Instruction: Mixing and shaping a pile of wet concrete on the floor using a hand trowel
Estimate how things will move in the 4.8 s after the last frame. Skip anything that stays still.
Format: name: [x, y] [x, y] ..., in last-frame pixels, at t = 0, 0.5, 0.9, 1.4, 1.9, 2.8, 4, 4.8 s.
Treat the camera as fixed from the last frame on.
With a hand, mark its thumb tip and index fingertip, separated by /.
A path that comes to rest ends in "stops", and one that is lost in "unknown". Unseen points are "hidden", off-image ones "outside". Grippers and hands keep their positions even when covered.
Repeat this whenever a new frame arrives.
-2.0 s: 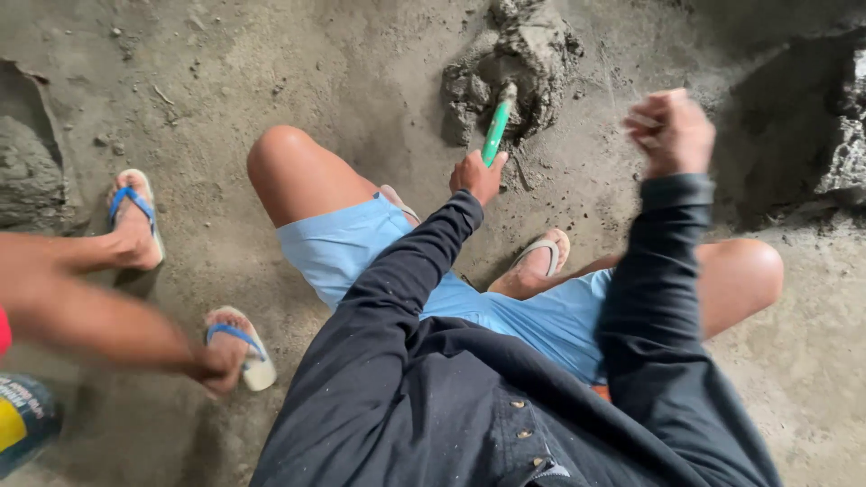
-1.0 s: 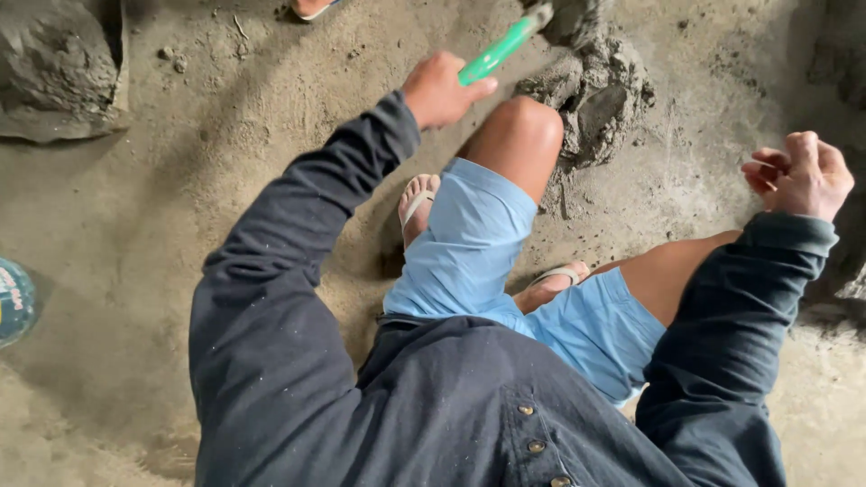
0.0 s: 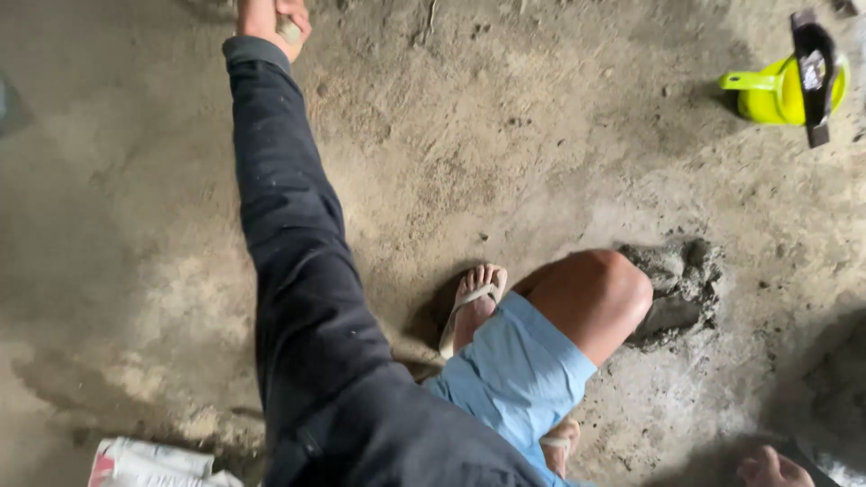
green-handled hand trowel: [287, 24] outside [559, 47] [775, 372] [644, 341] [638, 370] [632, 364] [664, 399]
left hand: outside outside/[327, 20] [513, 108]/[499, 141] [689, 408]/[681, 396] [646, 329]/[660, 305] [660, 298]/[664, 275] [658, 485]/[660, 485] [590, 360]/[576, 350]
right hand: [781, 436]/[767, 449] [817, 433]/[806, 442] [767, 424]/[767, 418] [740, 390]/[689, 356] [599, 367]/[604, 371] [616, 390]/[611, 385] [615, 367]/[590, 359] outside

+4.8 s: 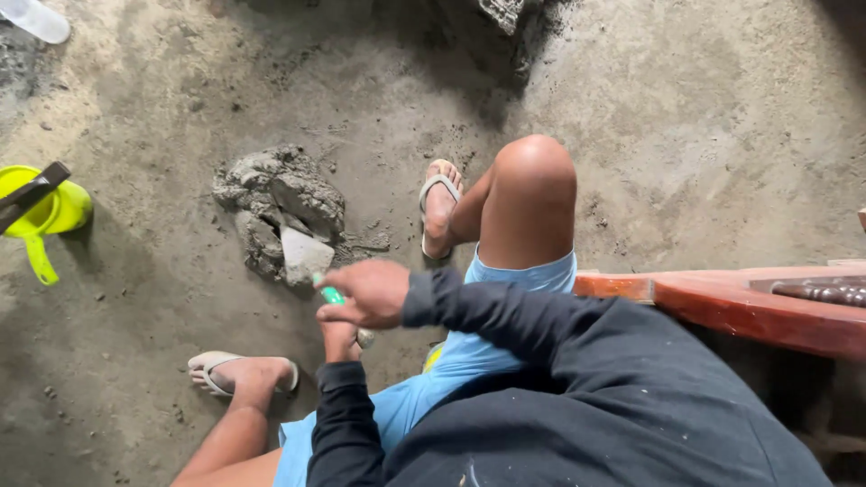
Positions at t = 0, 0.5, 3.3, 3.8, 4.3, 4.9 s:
green-handled hand trowel: [318, 277] [261, 232] [308, 279] [274, 176] [264, 267] [293, 281]
left hand: [349, 289]/[349, 298] [276, 259]/[285, 275] [302, 308]/[304, 331] [280, 201]/[284, 219] [276, 288]/[284, 306] [295, 303]/[317, 323]
right hand: [319, 312]/[322, 289] [327, 173]/[329, 148] unknown

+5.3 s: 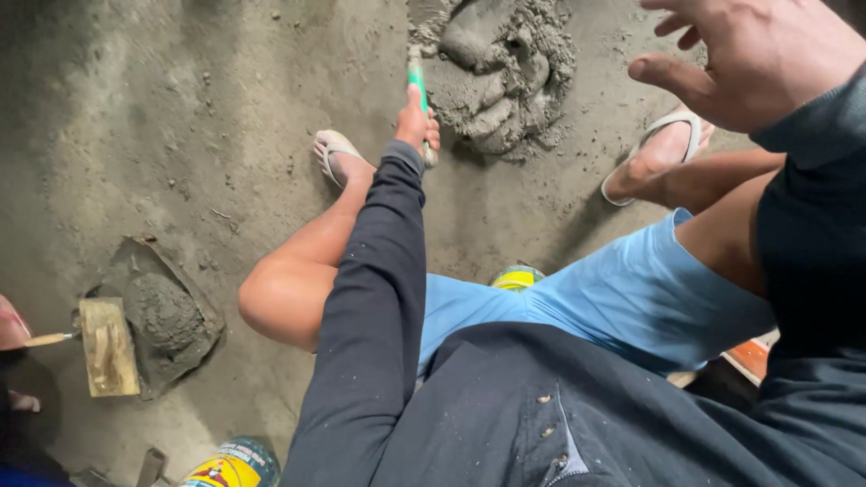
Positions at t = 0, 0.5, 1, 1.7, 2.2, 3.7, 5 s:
green-handled hand trowel: [415, 60] [478, 59] [481, 141] [469, 136] [455, 121] [463, 148] [424, 105]
left hand: [410, 82]/[429, 112] [468, 81]/[471, 123] [468, 170]/[452, 183] [462, 169]/[452, 185] [449, 151]/[437, 164] [459, 178]/[451, 195] [412, 141]/[393, 142]
right hand: [637, 71]/[659, 21] [667, 42]/[695, 1] [692, 44]/outside [670, 62]/outside [679, 68]/[694, 7] [672, 49]/outside [727, 16]/[740, 20]

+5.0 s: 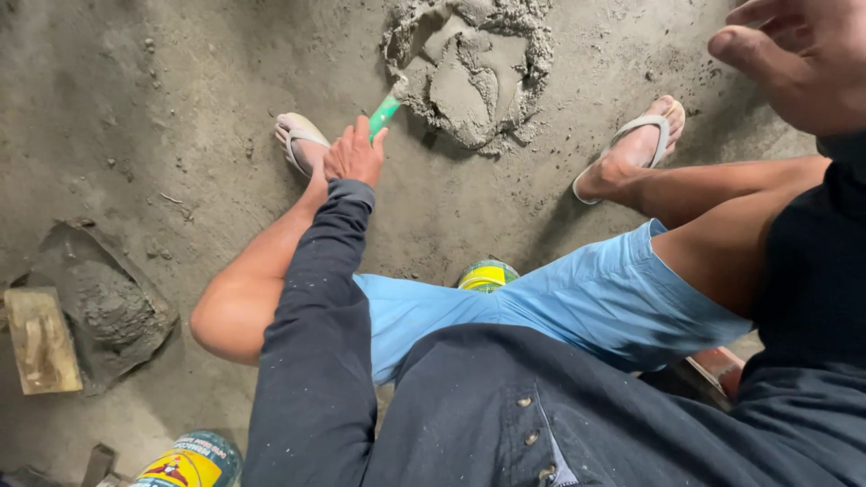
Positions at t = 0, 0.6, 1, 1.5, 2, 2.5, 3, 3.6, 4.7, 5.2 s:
green-handled hand trowel: [399, 92] [405, 104] [392, 94] [370, 31] outside [435, 37] [360, 87] [400, 72] [399, 75] [429, 158]
left hand: [386, 129]/[365, 130] [391, 147]/[376, 131] [387, 139]/[372, 132] [371, 75]/[355, 62] [384, 31]/[368, 13] [415, 79]/[403, 51] [374, 132]/[360, 128] [384, 125]/[371, 110] [404, 130]/[388, 111] [464, 190]/[451, 185]
right hand: [714, 27]/[726, 32] [725, 20]/[735, 26] [724, 24]/outside [722, 62]/[732, 6] outside [715, 127]/[731, 51] [742, 130]/[763, 67] [698, 74]/[715, 15] [716, 64]/[734, 11] [768, 78]/[792, 32]

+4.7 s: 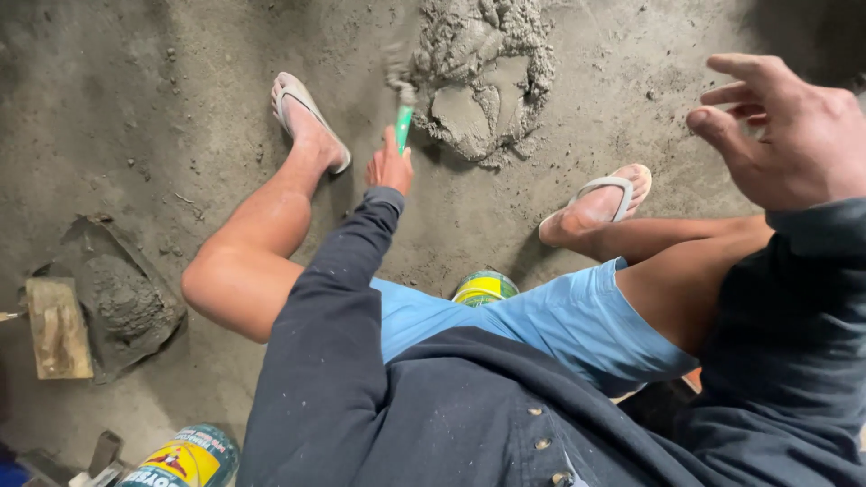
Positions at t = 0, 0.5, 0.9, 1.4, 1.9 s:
green-handled hand trowel: [406, 97] [433, 176] [457, 82] [430, 140] [456, 196]
left hand: [409, 150]/[394, 131] [465, 209]/[453, 203] [474, 133]/[460, 117] [410, 185]/[411, 168] [434, 213]/[409, 214]
right hand: [695, 109]/[713, 59] [749, 122]/[774, 79] [731, 121]/[747, 82] [736, 131]/[750, 121] [746, 142]/[762, 136]

